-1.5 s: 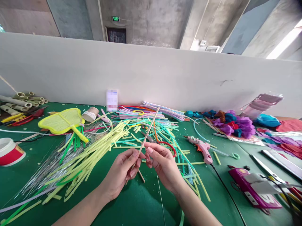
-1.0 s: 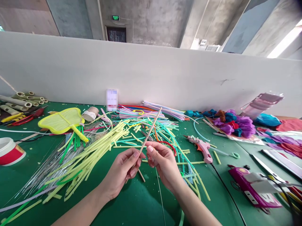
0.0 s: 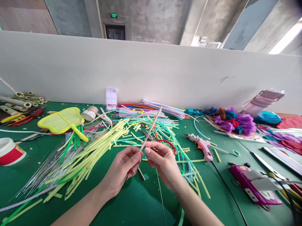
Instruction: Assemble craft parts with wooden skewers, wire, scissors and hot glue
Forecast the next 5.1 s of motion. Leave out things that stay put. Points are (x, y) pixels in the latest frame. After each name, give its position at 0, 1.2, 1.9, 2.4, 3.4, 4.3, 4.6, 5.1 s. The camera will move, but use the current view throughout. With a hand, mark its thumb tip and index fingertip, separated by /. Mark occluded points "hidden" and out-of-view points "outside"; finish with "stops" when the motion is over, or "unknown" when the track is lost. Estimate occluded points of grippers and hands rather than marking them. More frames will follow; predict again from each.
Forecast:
long wooden skewer: (148, 134) (146, 138) (145, 139) (145, 139) (147, 140) (151, 141) stops
left hand: (141, 152)/(141, 157) (140, 151)/(142, 152) (139, 149)/(143, 149) (142, 151)/(142, 154) (143, 153)/(144, 153) (143, 157)/(148, 159) (144, 156)/(147, 157) (144, 156)/(144, 156)

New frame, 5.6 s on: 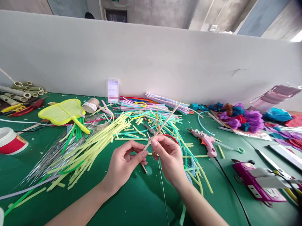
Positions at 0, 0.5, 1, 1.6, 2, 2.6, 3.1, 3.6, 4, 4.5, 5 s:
long wooden skewer: (155, 136) (155, 134) (163, 135) (165, 135) (169, 132) (163, 133) (172, 142) (175, 143) (175, 145) (179, 147) (180, 150)
left hand: (148, 151)/(147, 151) (148, 152)/(146, 151) (149, 155)/(147, 156) (148, 156)/(149, 158) (148, 154)/(150, 154) (149, 154)/(150, 156) (149, 157)/(151, 159) (148, 159)/(153, 159) (147, 159)/(153, 158) (147, 157)/(153, 157) (149, 159)/(154, 159)
right hand: (152, 140)/(151, 143) (151, 141)/(150, 143) (155, 144)/(154, 141) (153, 145)/(153, 145) (153, 147)/(152, 144) (155, 148)/(152, 135) (165, 143)/(158, 150) (165, 145)/(158, 151) (165, 145)/(158, 151) (166, 147)/(159, 152) (166, 151)/(158, 156)

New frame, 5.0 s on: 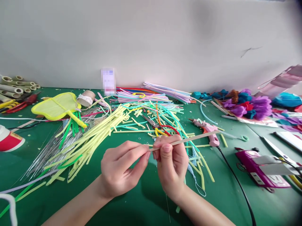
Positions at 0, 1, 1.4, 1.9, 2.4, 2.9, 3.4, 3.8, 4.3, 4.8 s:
long wooden skewer: (180, 141) (179, 144) (160, 125) (162, 126) (161, 129) (169, 126) (173, 128) (164, 119) (173, 125) (170, 123)
left hand: (147, 152)/(152, 152) (144, 152)/(151, 150) (146, 143)/(148, 141) (148, 144)/(149, 141) (143, 146)/(145, 148) (143, 143)/(146, 144) (145, 147)/(147, 150) (143, 143)/(146, 154) (146, 147)/(153, 149) (147, 148)/(151, 148)
right hand: (165, 143)/(156, 149) (162, 144)/(153, 149) (158, 134)/(153, 130) (152, 134)/(152, 135) (149, 140)/(147, 142) (160, 132)/(155, 132) (151, 142)/(150, 142) (148, 140)/(143, 134) (149, 143)/(152, 144) (154, 137)/(153, 141)

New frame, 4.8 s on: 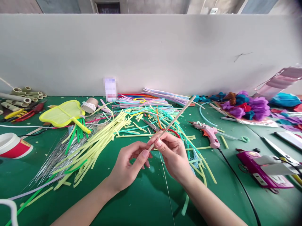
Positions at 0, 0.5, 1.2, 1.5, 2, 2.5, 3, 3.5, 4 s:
long wooden skewer: (169, 127) (144, 120) (140, 119) (137, 117) (129, 116) (127, 113) (125, 116) (126, 114) (138, 110)
thin metal wire: (167, 186) (167, 186) (169, 172) (172, 188) (180, 181) hidden hidden hidden hidden
left hand: (149, 151)/(153, 151) (141, 139)/(145, 136) (136, 135)/(138, 133) (132, 132)/(134, 131) (125, 127)/(129, 130) (124, 126)/(126, 128) (125, 129)/(127, 122) (126, 127)/(127, 121) (128, 127)/(133, 128)
right hand: (155, 140)/(154, 144) (156, 136)/(160, 140) (158, 140)/(159, 145) (145, 144)/(150, 147) (147, 146)/(148, 149) (165, 136)/(158, 130) (160, 133)/(155, 127) (151, 140)/(150, 141) (154, 136)/(153, 136)

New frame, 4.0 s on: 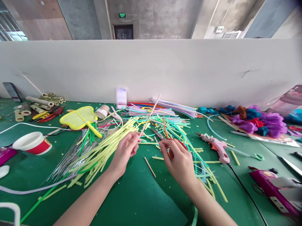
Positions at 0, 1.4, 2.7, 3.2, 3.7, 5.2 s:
long wooden skewer: (148, 119) (144, 118) (143, 115) (141, 117) (143, 118) (172, 162)
left hand: (138, 134)/(142, 136) (138, 134)/(141, 137) (138, 135)/(138, 133) (137, 135)/(137, 138) (137, 137)/(138, 139) (150, 161)/(147, 169)
right hand: (161, 145)/(161, 145) (158, 149)/(157, 151) (160, 147)/(159, 149) (158, 149)/(157, 150) (159, 149)/(157, 150) (164, 149)/(165, 153)

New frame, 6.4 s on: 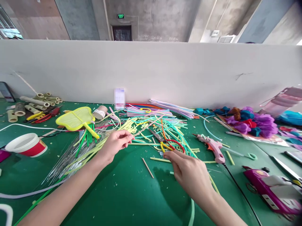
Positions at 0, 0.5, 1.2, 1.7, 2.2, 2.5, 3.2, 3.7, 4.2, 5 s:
long wooden skewer: (143, 129) (176, 181) (146, 137) (158, 148) (149, 169) (146, 154) (146, 155) (149, 158) (150, 160) (160, 148)
thin metal wire: (153, 148) (156, 160) (153, 146) (154, 154) (158, 158) (159, 150) (185, 160) (212, 172) (210, 167) hidden
left hand: (136, 136)/(133, 141) (137, 166)/(131, 174) (134, 140)/(131, 145) (135, 148)/(130, 155) (129, 161)/(122, 167) (128, 151)/(124, 157) (135, 156)/(139, 153) (141, 157)/(143, 159) (147, 161)/(146, 162) (147, 150)/(147, 153)
right hand: (176, 160)/(164, 158) (178, 147)/(169, 153) (178, 160)/(164, 157) (176, 156)/(166, 159) (182, 151)/(169, 154) (186, 154)/(170, 153) (149, 157)/(151, 162) (153, 157)/(153, 160) (157, 158)/(154, 161) (158, 157)/(153, 149)

